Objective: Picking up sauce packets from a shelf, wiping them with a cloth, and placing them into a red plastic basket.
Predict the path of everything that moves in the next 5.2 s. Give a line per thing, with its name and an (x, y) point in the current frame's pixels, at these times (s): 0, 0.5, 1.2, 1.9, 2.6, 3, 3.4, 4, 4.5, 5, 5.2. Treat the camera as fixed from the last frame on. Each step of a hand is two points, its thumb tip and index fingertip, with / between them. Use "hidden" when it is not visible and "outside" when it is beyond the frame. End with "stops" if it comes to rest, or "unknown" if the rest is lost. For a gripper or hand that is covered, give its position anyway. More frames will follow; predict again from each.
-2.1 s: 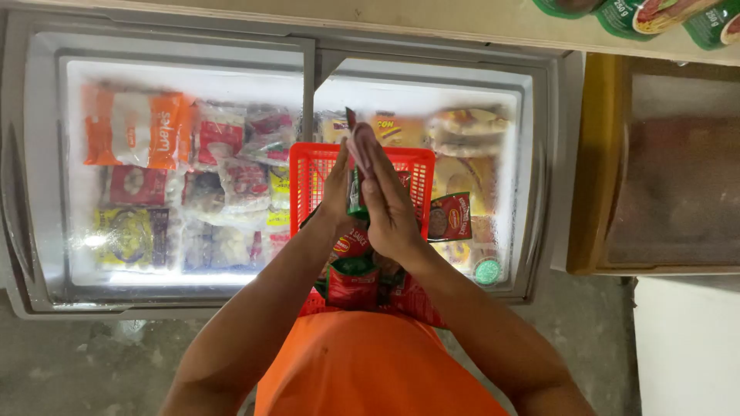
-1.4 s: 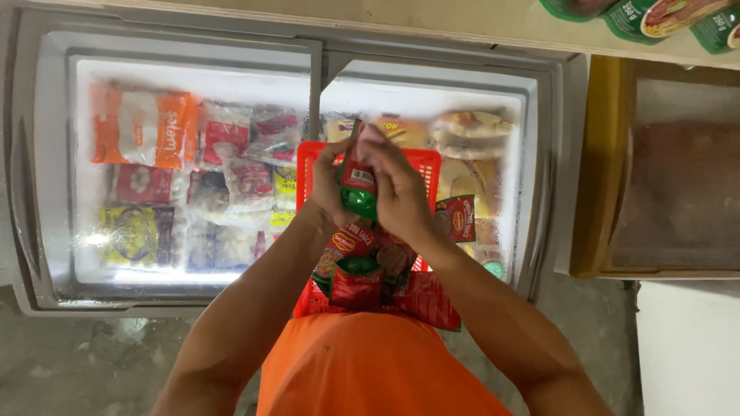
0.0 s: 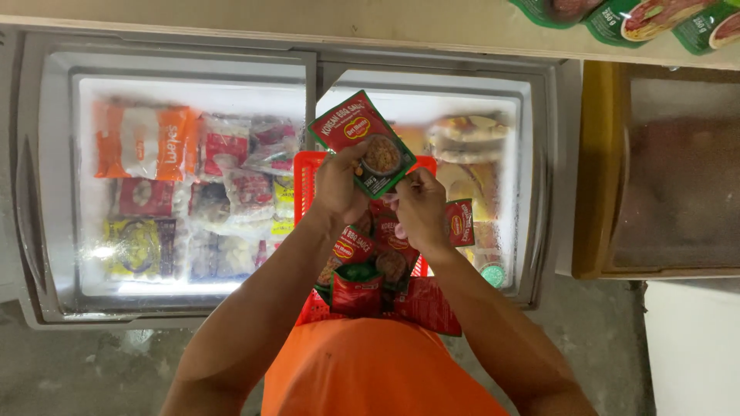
red Korean BBQ sauce pouch: (363, 143) (348, 141) (342, 131) (337, 128) (348, 129) (357, 144) (364, 163) (364, 93) outside outside outside
pink cloth: (399, 225) (374, 197) (375, 180) (361, 183) (397, 176) (393, 199) (410, 205) (410, 124) (366, 13) outside outside
left hand: (361, 141)/(382, 138) (345, 132)/(363, 131) (344, 125)/(365, 128) (345, 119)/(364, 117) (343, 129)/(369, 119) (341, 142)/(374, 136) (344, 129)/(377, 141) (326, 56)/(349, 28) outside outside outside
right hand: (401, 170)/(401, 182) (373, 199)/(366, 182) (378, 193)/(371, 166) (362, 207)/(356, 193) (401, 178)/(396, 164) (401, 169)/(392, 188) (404, 177)/(401, 188) (415, 100)/(409, 96) outside outside outside

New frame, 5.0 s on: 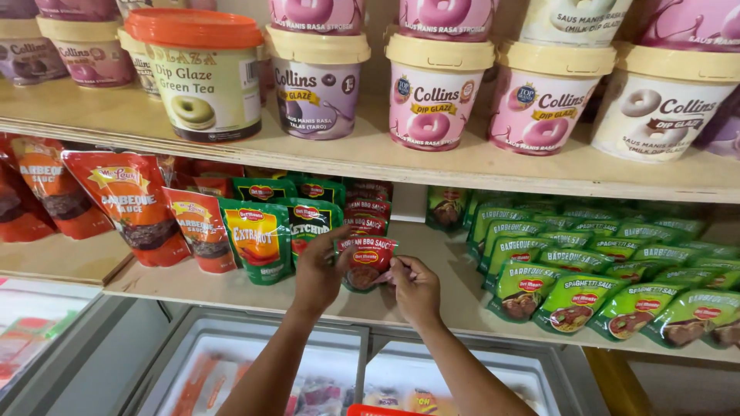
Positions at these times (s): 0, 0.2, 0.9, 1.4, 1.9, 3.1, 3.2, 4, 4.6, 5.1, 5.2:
red Korean BBQ sauce pouch: outside outside outside outside outside outside outside (436, 404) (434, 393) (435, 363) (423, 370)
pink cloth: (390, 275) (398, 270) (387, 275) (389, 275) (414, 298) outside outside (442, 400) (440, 383) stops
left hand: (354, 249)/(346, 228) (346, 269)/(326, 249) (346, 283)/(334, 259) (349, 288)/(333, 261) (356, 318)/(351, 309) outside/(396, 402) outside/(399, 401) (410, 397)/(407, 382) (418, 384)/(414, 375) (409, 368)/(433, 371) (404, 368)/(427, 377)
right hand: (393, 262)/(389, 260) (383, 266)/(385, 262) (373, 274)/(377, 272) (371, 277)/(374, 269) (403, 291)/(414, 276) (444, 415)/(441, 398) (445, 414)/(441, 397) (443, 400)/(438, 385) (438, 387)/(437, 378) (431, 373)/(419, 353) (421, 400)/(407, 375)

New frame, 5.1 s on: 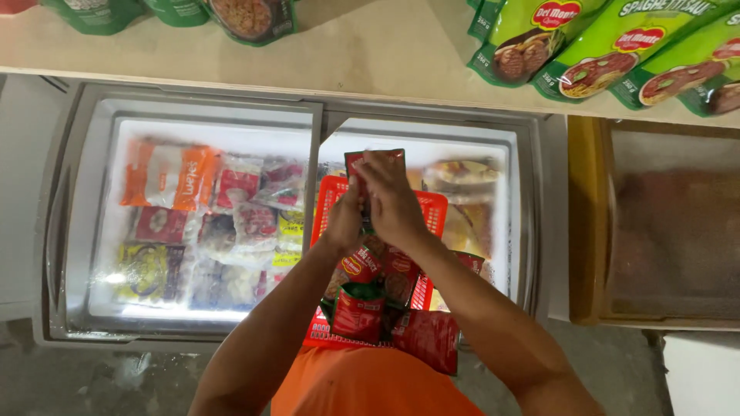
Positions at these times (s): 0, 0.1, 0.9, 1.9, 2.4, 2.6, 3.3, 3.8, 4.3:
red Korean BBQ sauce pouch: (376, 179) (363, 185) (364, 185) (363, 172) (367, 187) (373, 186) (357, 185) (365, 189) (359, 197)
pink cloth: (383, 194) (382, 195) (372, 199) (383, 243) (386, 259) (386, 264) (380, 260) (373, 271) (381, 269)
left hand: (350, 179)/(380, 180) (343, 180)/(373, 188) (344, 188)/(368, 205) (320, 157)/(355, 158) (360, 177)/(378, 184) (368, 179)/(376, 180) (326, 165)/(346, 175) (332, 167)/(365, 171) (358, 179)/(366, 179)
right hand: (372, 189)/(356, 166) (358, 219)/(340, 194) (379, 188)/(383, 154) (377, 198)/(380, 200) (373, 217)/(370, 220) (378, 217)/(370, 228) (386, 216)/(377, 222) (371, 221)/(404, 190) (389, 226)/(380, 196)

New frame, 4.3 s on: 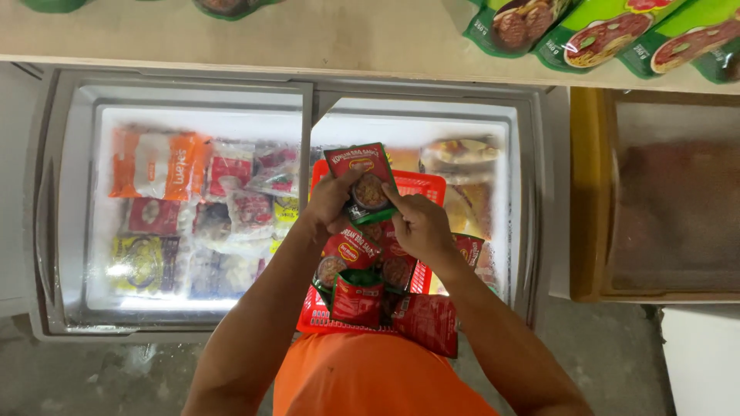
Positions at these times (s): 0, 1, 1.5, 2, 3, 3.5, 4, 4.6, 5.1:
red Korean BBQ sauce pouch: (363, 183) (373, 186) (392, 163) (385, 42) outside outside outside outside outside
pink cloth: (387, 254) (404, 248) (427, 224) (406, 159) (376, 26) outside outside outside outside
left hand: (361, 164)/(370, 164) (343, 143)/(375, 146) (352, 109)/(376, 107) outside (379, 93)/(368, 43) (376, 82)/(360, 34) (374, 86)/(359, 37) (376, 91)/(363, 42) (377, 93)/(362, 41)
right hand: (395, 211)/(384, 181) (410, 191)/(397, 189) (424, 171)/(417, 162) (419, 68)/(410, 60) outside outside outside outside outside

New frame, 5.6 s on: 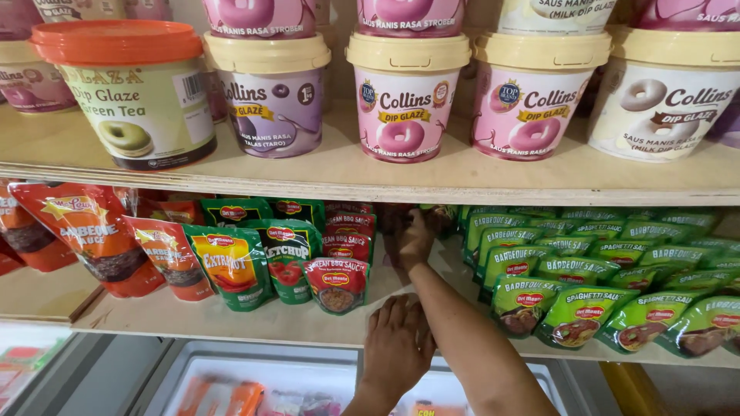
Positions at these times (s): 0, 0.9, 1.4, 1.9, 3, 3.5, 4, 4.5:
pink cloth: (393, 257) hidden hidden hidden hidden (466, 379) hidden hidden
green barbeque sauce pouch: (438, 218) (426, 218) (420, 218) hidden (446, 349) (465, 405) (489, 387) (516, 397)
left hand: (429, 333)/(418, 303) (429, 332)/(416, 304) (429, 331)/(416, 304) (429, 331)/(417, 303) (455, 365)/(438, 333) outside/(455, 401) outside outside/(443, 411)
right hand: (397, 221)/(406, 212) (428, 199)/(434, 186) (437, 183)/(452, 173) (436, 190)/(444, 178) (455, 308)/(452, 304) (472, 375)/(470, 374) (484, 363)/(486, 359) (440, 388)/(441, 384)

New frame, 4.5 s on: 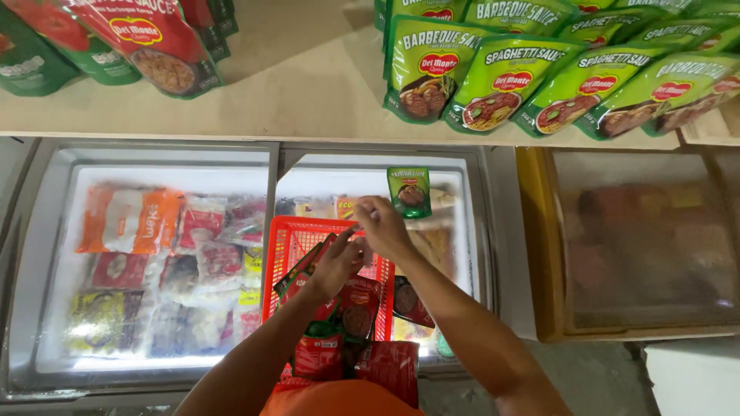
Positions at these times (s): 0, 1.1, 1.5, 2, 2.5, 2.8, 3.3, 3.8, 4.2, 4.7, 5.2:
pink cloth: hidden (385, 109) (371, 11) hidden hidden hidden hidden hidden hidden hidden hidden
bunch of green sauce pouches: (457, 67) (457, 67) (457, 60) (464, 55) (462, 53) (457, 49) (443, 72) (430, 176) (408, 236) (417, 238) (423, 202)
left hand: (357, 242)/(361, 229) (424, 58)/outside outside outside (408, 8)/outside (396, 13)/outside (378, 27)/outside (358, 128)/(361, 89) (355, 212)/(359, 194) (387, 224)/(392, 208) (385, 167)/(382, 171)
right hand: (356, 210)/(359, 205) (423, 111)/outside (417, 103)/outside (413, 77)/outside (410, 22)/outside (406, 9)/(459, 13) (372, 28)/(448, 34) (356, 152)/(434, 151) (361, 244)/(417, 236) (393, 245)/(434, 241) (396, 169)/(420, 174)

